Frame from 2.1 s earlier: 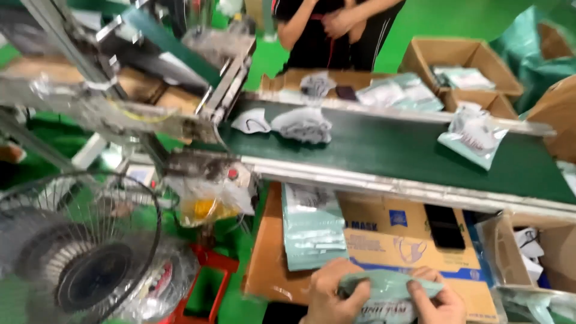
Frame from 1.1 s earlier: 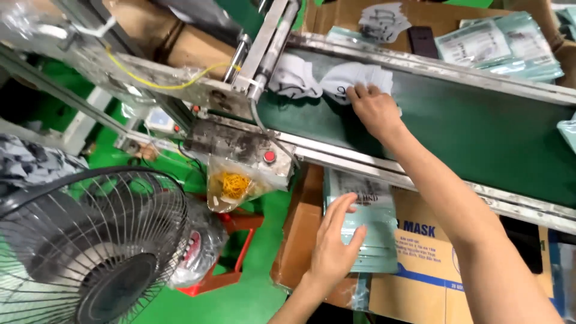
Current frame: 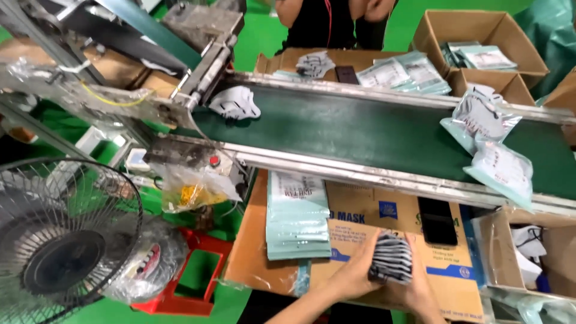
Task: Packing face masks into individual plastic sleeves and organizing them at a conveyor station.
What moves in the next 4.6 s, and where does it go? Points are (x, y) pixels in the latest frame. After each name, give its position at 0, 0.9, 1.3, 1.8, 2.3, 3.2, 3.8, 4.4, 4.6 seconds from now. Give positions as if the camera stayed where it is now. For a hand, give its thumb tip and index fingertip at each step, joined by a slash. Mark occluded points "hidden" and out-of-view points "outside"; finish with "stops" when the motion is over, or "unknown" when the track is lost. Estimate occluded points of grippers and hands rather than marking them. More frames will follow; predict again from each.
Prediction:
bunch of white masks with black loops: (392, 258) (407, 242) (342, 222) (334, 235) (338, 232) hidden hidden hidden hidden
mint printed plastic sleeve: (297, 200) (297, 200) (299, 201) (303, 211) (327, 199) (343, 252) (357, 260) (355, 277) (362, 273)
left hand: (383, 280)/(374, 228) (329, 236)/(332, 224) (305, 218)/(306, 215) (313, 217)/(314, 208) (318, 227)/(308, 208) unknown
right hand: (386, 280)/(416, 238) (415, 249)/(412, 241) (352, 215)/(347, 206) (347, 232)/(350, 229) (361, 228)/(368, 220) (363, 264)/(369, 248) (392, 250)/(395, 241) (383, 261)/(385, 254) (384, 260)/(389, 252)

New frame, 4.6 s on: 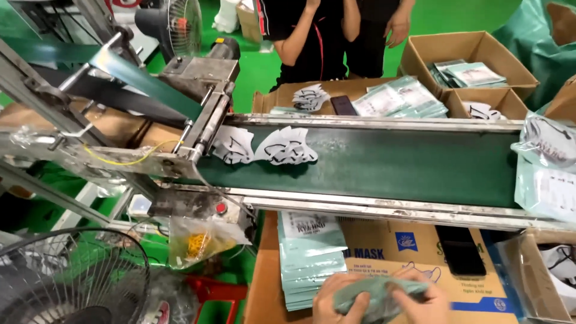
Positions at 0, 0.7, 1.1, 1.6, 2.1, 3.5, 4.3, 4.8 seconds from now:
mint printed plastic sleeve: (378, 298) (477, 144) stops
bunch of white masks with black loops: (286, 147) (267, 126) (338, 223) (403, 278) (396, 275) (333, 258) (360, 268) hidden
mint printed plastic sleeve: (311, 236) (311, 236) (311, 236) (311, 236) (311, 236) (301, 236) (339, 236) (355, 260)
left hand: (363, 293)/(359, 275) (307, 250)/(300, 226) (333, 235)/(332, 215) (392, 294)/(391, 252) (392, 296)/(378, 242) (321, 253)/(323, 249) (353, 274)/(342, 252) (375, 309)/(359, 281)
right hand: (400, 286)/(404, 278) (289, 144)/(276, 136) (378, 235)/(379, 198) (408, 290)/(427, 250) (413, 275)/(411, 248) (353, 249)/(354, 238) (376, 260)/(389, 242) unknown

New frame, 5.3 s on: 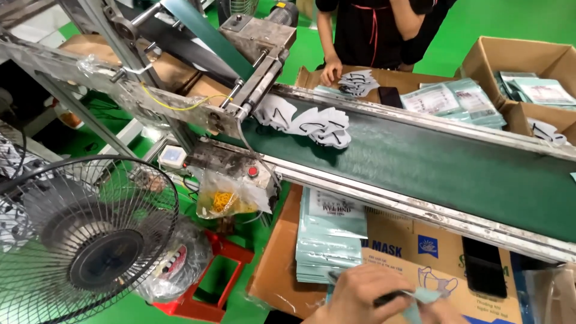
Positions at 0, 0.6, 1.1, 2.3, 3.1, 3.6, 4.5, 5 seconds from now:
mint printed plastic sleeve: (396, 294) (422, 307) (414, 304) hidden hidden hidden hidden hidden
bunch of white masks with black loops: (321, 127) (321, 127) (321, 127) (321, 127) (323, 133) (429, 289) (431, 309) (433, 284)
left hand: (407, 301)/(404, 289) (398, 287)/(395, 273) (398, 293)/(397, 283) (307, 229)/(301, 216) (331, 219)/(321, 188) (423, 306)/(419, 259) (414, 315)/(419, 273) (342, 267)/(348, 259)
right hand: (455, 317)/(472, 302) (471, 301)/(469, 305) (427, 303)/(429, 304) (371, 244)/(379, 230) (342, 152)/(337, 146) (430, 304)/(453, 267) (426, 309)/(458, 276) (450, 291)/(446, 283)

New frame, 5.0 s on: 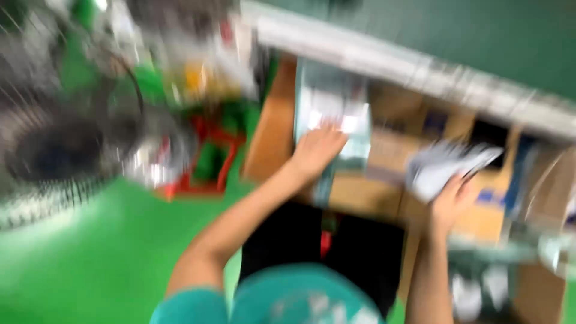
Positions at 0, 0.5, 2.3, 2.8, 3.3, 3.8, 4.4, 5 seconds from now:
bunch of white masks with black loops: (447, 168) (368, 155) hidden hidden hidden hidden hidden hidden
mint printed plastic sleeve: (333, 108) (348, 116) (423, 176) (447, 198) (443, 216) hidden hidden hidden
bunch of white masks with black loops: outside outside outside outside outside outside (465, 53) (522, 186)
left hand: (342, 149)/(350, 140) (352, 148)/(355, 139) (420, 202)/(436, 182) (404, 180)/(408, 168) (419, 195)/(420, 189) (380, 154)/(379, 119) (425, 95)/(444, 55) (434, 200)/(449, 146)
right hand: (457, 171)/(454, 163) (389, 146)/(386, 135) (443, 176)/(448, 167) (472, 173)/(472, 167) (464, 182)/(471, 169) (542, 91)/(554, 66) (453, 99)/(457, 65) (431, 203)/(512, 154)

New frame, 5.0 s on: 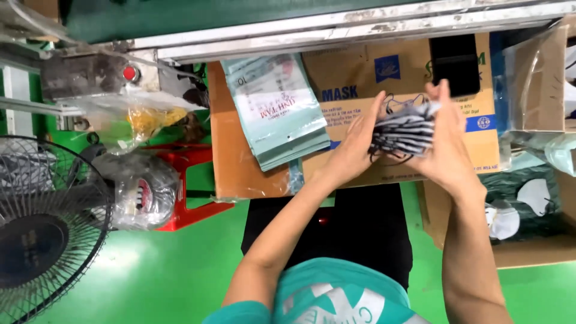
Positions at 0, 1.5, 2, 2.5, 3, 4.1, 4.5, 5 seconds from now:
stack of mint plastic sleeves: (277, 113) (277, 113) (277, 113) (277, 113) (277, 113) (277, 113) (272, 112) (260, 117)
bunch of white masks with black loops: (404, 131) (293, 141) (296, 124) (309, 117) (330, 168) (338, 166) hidden hidden
mint printed plastic sleeve: (274, 99) (279, 106) (295, 69) (339, 105) (360, 141) (370, 147) hidden hidden
mint printed plastic sleeve: hidden hidden (228, 103) (228, 103) (228, 103) (228, 103) (260, 89) (253, 96)
left hand: (391, 153)/(381, 96) (298, 120)/(293, 113) (317, 123)/(313, 113) (352, 185)/(351, 175) (313, 143)/(310, 134) (331, 148)/(315, 129) (253, 123)/(223, 107) (311, 90)/(285, 39)
right hand: (386, 157)/(430, 83) (336, 124)/(345, 117) (351, 116)/(358, 95) (364, 128)/(367, 118) (416, 116)/(422, 113) (422, 122)/(426, 113) (319, 110)/(333, 68) outside

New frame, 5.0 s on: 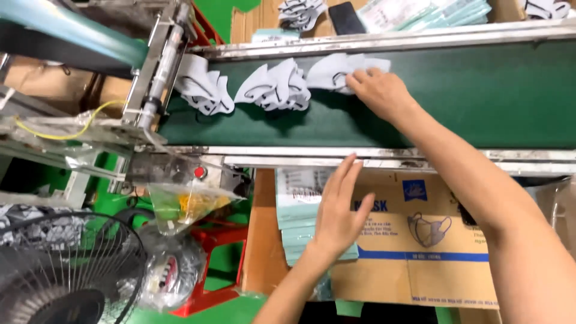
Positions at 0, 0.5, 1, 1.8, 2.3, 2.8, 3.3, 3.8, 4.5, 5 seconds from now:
bunch of white masks with black loops: (347, 73) (429, 218) (496, 207) (502, 196) stops
bunch of white masks with black loops: (274, 86) (274, 86) (274, 86) (421, 227) (434, 238) (429, 241) (430, 240) (415, 208) (363, 222) (349, 208)
mint printed plastic sleeve: (304, 196) (304, 196) (304, 196) (304, 196) (304, 196) (304, 196) (304, 196) (315, 183) (328, 201) (305, 188)
left hand: (366, 190)/(352, 153) (409, 233)/(401, 195) (397, 201)/(397, 167) (425, 221)/(432, 210) (425, 267)/(410, 199) (429, 257)/(405, 195) (419, 246)/(400, 195) (322, 199)/(325, 193) (365, 230)/(363, 226) (341, 212)/(331, 205)
right hand: (366, 89)/(349, 77) (422, 242)/(455, 189) (509, 218)/(517, 214) (428, 231)/(433, 195) (424, 252)/(465, 203) (414, 257)/(474, 206) (429, 241)/(450, 209) (426, 206)/(430, 201) (379, 213)/(384, 203) (381, 221)/(377, 211)

